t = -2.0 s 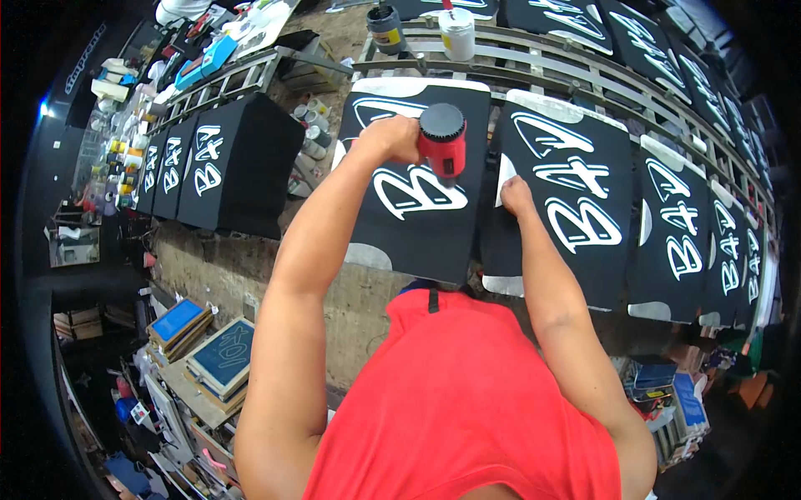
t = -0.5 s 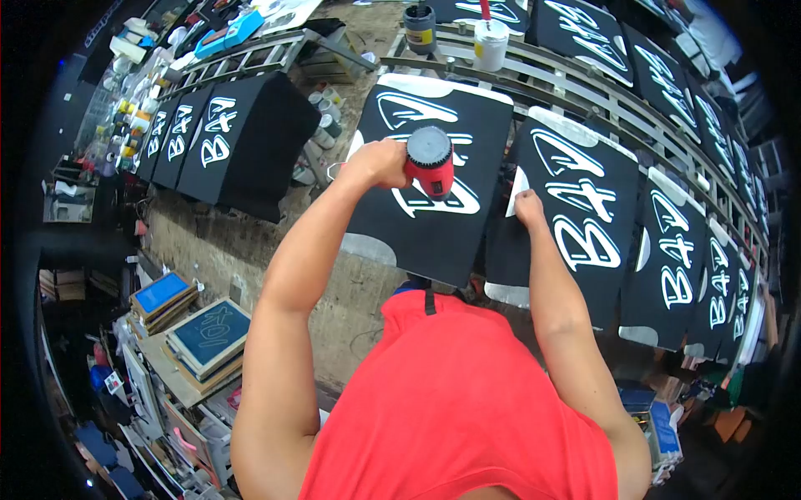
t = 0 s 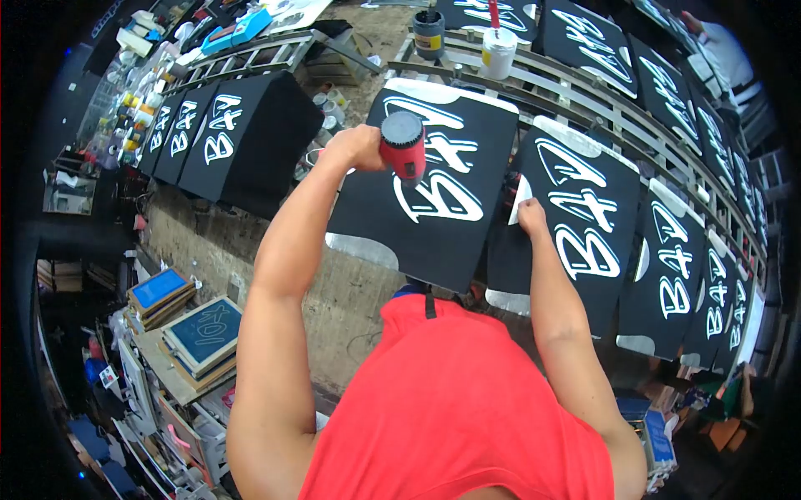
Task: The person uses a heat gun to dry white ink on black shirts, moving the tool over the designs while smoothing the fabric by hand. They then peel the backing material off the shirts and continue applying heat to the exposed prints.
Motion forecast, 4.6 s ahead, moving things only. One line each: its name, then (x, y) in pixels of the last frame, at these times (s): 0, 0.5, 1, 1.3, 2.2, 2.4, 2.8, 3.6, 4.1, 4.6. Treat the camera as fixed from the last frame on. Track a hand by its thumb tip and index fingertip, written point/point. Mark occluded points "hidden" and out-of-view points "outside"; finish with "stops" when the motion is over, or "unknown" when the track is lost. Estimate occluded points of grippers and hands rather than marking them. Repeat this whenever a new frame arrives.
red heat gun: (402, 146) (379, 164) (409, 192) (350, 193) (531, 190) (503, 194) (494, 188) (487, 189) (488, 191) (477, 207)
left hand: (377, 159)/(371, 149) (357, 179)/(349, 167) (384, 205)/(376, 194) (348, 221)/(349, 193) (418, 237)/(411, 197) (373, 202)/(367, 164) (345, 188)/(366, 139) (353, 183)/(373, 137) stops
right hand: (523, 196)/(523, 200) (521, 196)/(523, 200) (521, 197)/(523, 200) (520, 199)/(522, 202) (524, 217)/(534, 211) (503, 223)/(512, 207) (490, 222)/(507, 207) (480, 218)/(500, 200) (479, 217)/(501, 206) (468, 232)/(487, 224)

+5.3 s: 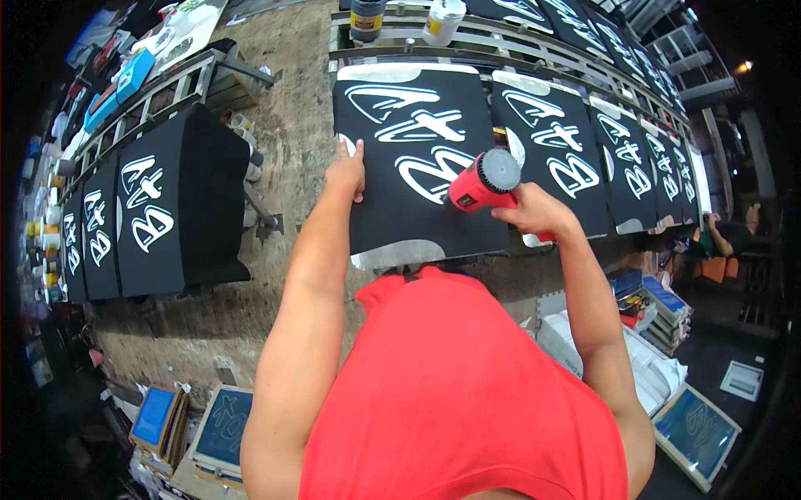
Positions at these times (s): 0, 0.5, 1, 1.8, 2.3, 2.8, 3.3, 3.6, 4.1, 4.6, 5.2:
red heat gun: (486, 184) (452, 161) (419, 133) (459, 122) (499, 126) (530, 159) (487, 125) (472, 131) (529, 151) (501, 160) (466, 166)
right hand: (494, 209)/(494, 192) (465, 188)/(471, 173) (430, 156)/(435, 142) (467, 145)/(472, 129) (506, 148)/(511, 138) (537, 183)/(541, 171) (495, 150)/(500, 137) (481, 157)/(484, 140) (537, 175)/(541, 156) (511, 186)/(514, 168) (483, 193)/(482, 174)

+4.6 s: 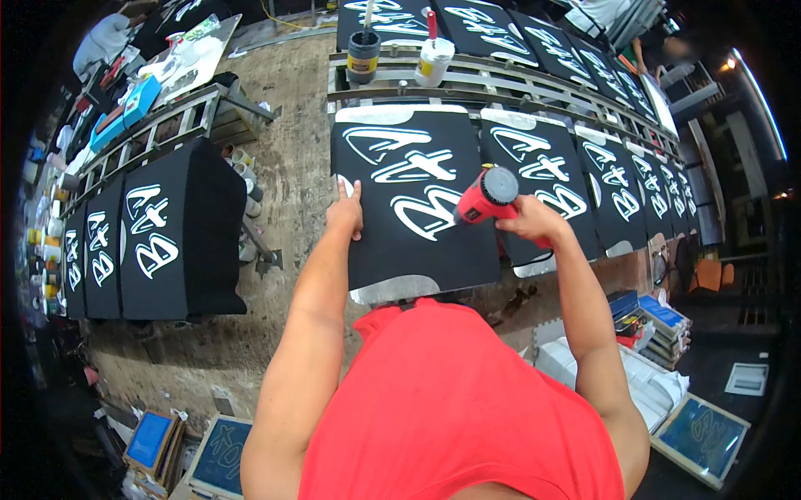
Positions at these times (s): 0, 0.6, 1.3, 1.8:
red heat gun: (488, 197) (456, 204) (473, 230) (614, 267)
right hand: (498, 222)/(501, 204) (472, 229)/(471, 211) (483, 256)/(484, 237) (609, 288)/(612, 286)

